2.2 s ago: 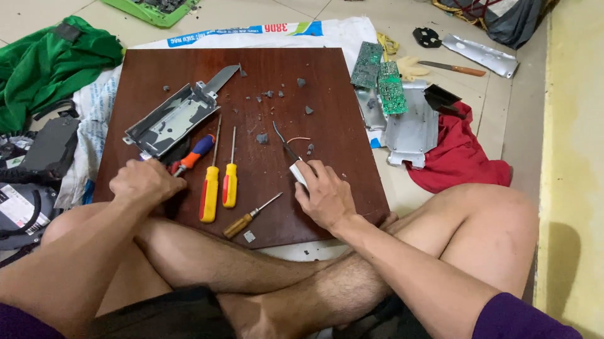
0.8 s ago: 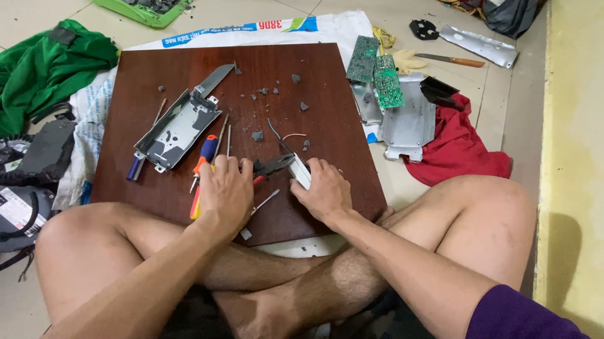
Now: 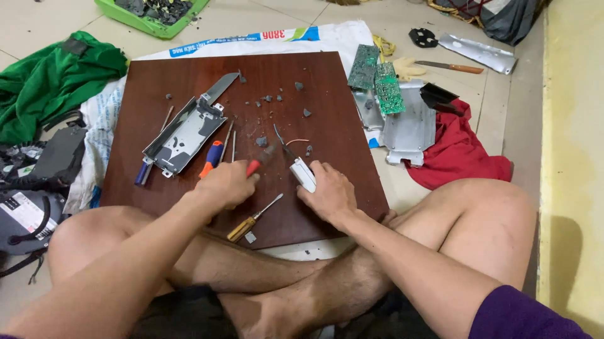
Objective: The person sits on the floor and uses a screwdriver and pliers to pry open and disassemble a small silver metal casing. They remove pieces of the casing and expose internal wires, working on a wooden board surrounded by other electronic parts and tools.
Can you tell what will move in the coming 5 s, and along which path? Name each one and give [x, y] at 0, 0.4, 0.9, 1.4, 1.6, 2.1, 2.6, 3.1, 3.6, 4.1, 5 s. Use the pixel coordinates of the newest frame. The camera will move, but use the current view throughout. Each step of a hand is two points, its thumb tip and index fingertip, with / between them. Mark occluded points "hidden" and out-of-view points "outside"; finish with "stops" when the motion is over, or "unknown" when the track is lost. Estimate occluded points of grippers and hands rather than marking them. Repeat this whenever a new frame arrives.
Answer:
small silver metal casing with wires: [304, 175] [303, 185] [313, 180] [312, 184] stops
red and black pliers: [258, 162] [256, 178] [242, 188] stops
wooden-handled flat screwdriver: [253, 218] [253, 218] [263, 204] [291, 191] [296, 185] [298, 176] [301, 182] [297, 191] stops
left hand: [258, 180]/[245, 178] [268, 205]/[247, 188] [262, 202]/[259, 200] [277, 194]/[276, 195] [278, 189]/[276, 194] [280, 192]/[276, 195] [284, 196]/[281, 199] [290, 195]/[285, 201] [297, 193]/[303, 201] [290, 197]/[282, 202] [290, 198]/[284, 204]
right hand: [300, 190]/[313, 176] [306, 201]/[308, 185] [304, 193]/[315, 178] [295, 193]/[314, 185] [294, 197]/[314, 187] [298, 194]/[313, 185] [299, 198]/[314, 186] stops

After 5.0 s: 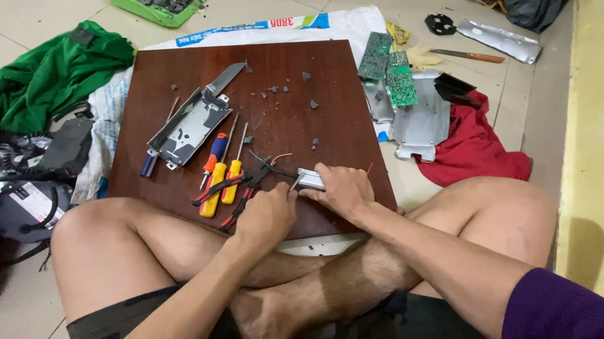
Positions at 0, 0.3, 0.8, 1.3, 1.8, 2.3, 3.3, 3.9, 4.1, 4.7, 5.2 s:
small silver metal casing with wires: [314, 180] [314, 180] [314, 179] [314, 178] [315, 177] [312, 177] [312, 176] [310, 174] [311, 170] [327, 173] [323, 175]
wooden-handled flat screwdriver: [292, 188] [297, 187] [296, 186] [299, 183] [304, 182] [305, 182] [311, 183] [312, 186] [314, 179] [325, 177] [324, 180]
left hand: [293, 194]/[288, 199] [297, 190]/[288, 201] [301, 192]/[287, 201] [306, 189]/[310, 198] [303, 185]/[310, 201] [303, 184]/[313, 199] [316, 190]/[318, 203] [316, 194]/[303, 201] [320, 184]/[324, 192] [324, 181]/[331, 196] [322, 183]/[330, 199]
right hand: [305, 195]/[322, 181] [302, 193]/[320, 182] [305, 194]/[322, 180] [307, 194]/[322, 179] [310, 193]/[323, 178] [310, 192]/[322, 177] [313, 189]/[323, 177] [315, 188]/[322, 176] [320, 183]/[325, 172] [338, 199]/[350, 186] [335, 196]/[344, 182]

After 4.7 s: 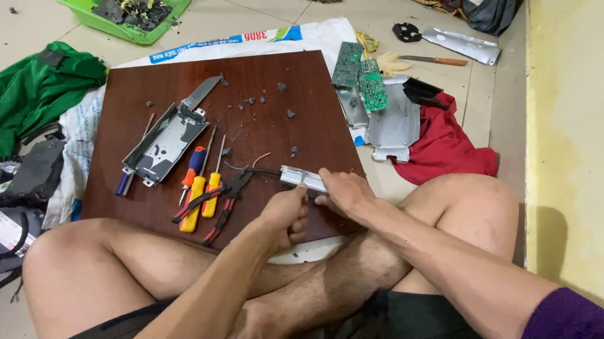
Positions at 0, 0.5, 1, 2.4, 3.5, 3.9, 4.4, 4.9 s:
small silver metal casing with wires: [305, 179] [301, 182] [298, 179] [290, 176] [297, 172] stops
wooden-handled flat screwdriver: [302, 184] [301, 186] [302, 184] [303, 181] [312, 179] [314, 178] [314, 179] [310, 188]
left hand: [302, 187]/[309, 202] [300, 189]/[308, 204] [301, 186]/[307, 200] [304, 183]/[308, 199] [312, 180]/[315, 198] [313, 179]/[317, 194] [315, 180]/[318, 194] [310, 197]/[301, 208]
right hand: [318, 204]/[328, 191] [315, 201]/[322, 187] [313, 199]/[318, 182] [305, 196]/[308, 177] [318, 195]/[328, 182] stops

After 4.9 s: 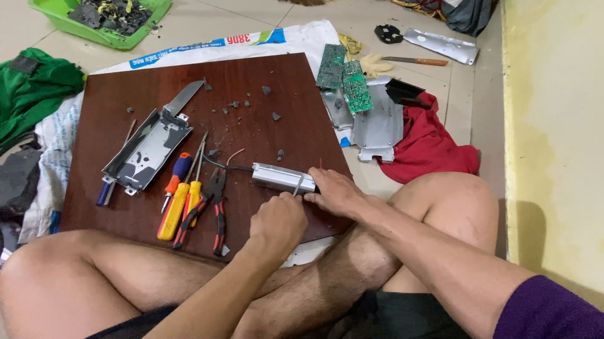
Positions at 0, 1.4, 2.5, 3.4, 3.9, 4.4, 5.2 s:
small silver metal casing with wires: [284, 179] [283, 176] [282, 173] [281, 173] [271, 180] [279, 199] [280, 181]
wooden-handled flat screwdriver: [295, 191] [303, 182] [303, 184] [246, 202] [209, 214] [225, 211] [253, 177]
left hand: [296, 200]/[288, 212] [302, 188]/[303, 203] [305, 189]/[297, 208] [310, 193]/[302, 213] [211, 220]/[219, 239] [238, 217]/[234, 224] [252, 181]/[252, 176]
right hand: [306, 199]/[313, 184] [306, 195]/[312, 181] [310, 195]/[310, 179] [308, 193]/[310, 178] [297, 179]/[275, 169] [297, 208]/[264, 200] [268, 199]/[283, 169]

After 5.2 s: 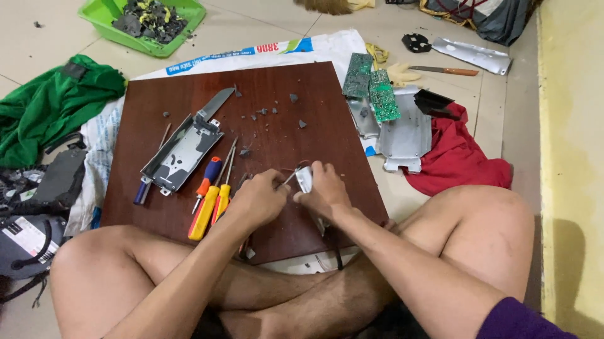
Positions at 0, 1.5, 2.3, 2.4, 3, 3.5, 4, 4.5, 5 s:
small silver metal casing with wires: [308, 186] [284, 190] [287, 189] [287, 188] [286, 188] [282, 191] [280, 191] [279, 188] [273, 198]
wooden-handled flat screwdriver: [285, 183] [270, 182] [267, 188] [266, 186] [269, 194] [265, 194] [261, 195] [270, 186] [261, 193]
left hand: [285, 186]/[283, 181] [262, 188]/[266, 189] [263, 191]/[269, 194] [261, 189]/[270, 189] [262, 194]/[267, 195] [260, 200]/[268, 194] [256, 198]/[261, 192] [271, 215]/[272, 202] [255, 198]/[263, 193]
right hand: [296, 203]/[311, 175] [282, 205]/[292, 179] [284, 204]/[295, 176] [284, 203]/[295, 177] [282, 205]/[294, 176] [279, 208]/[291, 177] [277, 209]/[290, 176] [282, 205]/[290, 180] [275, 214]/[283, 186]

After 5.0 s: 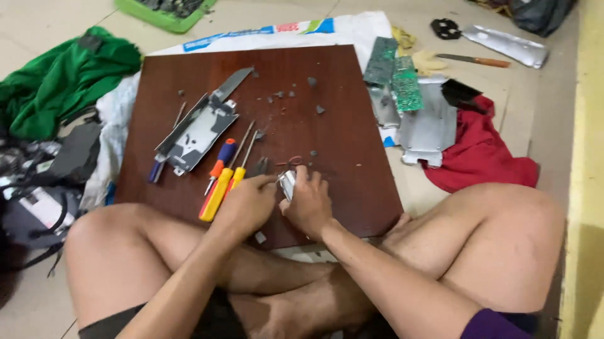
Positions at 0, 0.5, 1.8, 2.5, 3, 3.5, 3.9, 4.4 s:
small silver metal casing with wires: [288, 186] [297, 183] [299, 171] [298, 169] [305, 175] stops
wooden-handled flat screwdriver: [277, 180] [278, 182] hidden hidden [292, 176] [293, 176] [293, 176] [294, 171]
left hand: [271, 185]/[279, 180] [271, 184]/[280, 180] [300, 190]/[303, 175] [299, 191]/[300, 185] [294, 177]/[297, 173] [294, 186]/[295, 181] [291, 178]/[298, 174] [288, 168]/[292, 167]
right hand: [289, 203]/[300, 175] [294, 199]/[304, 172] [295, 172]/[310, 169] [292, 171]/[309, 165] [295, 180]/[313, 165] stops

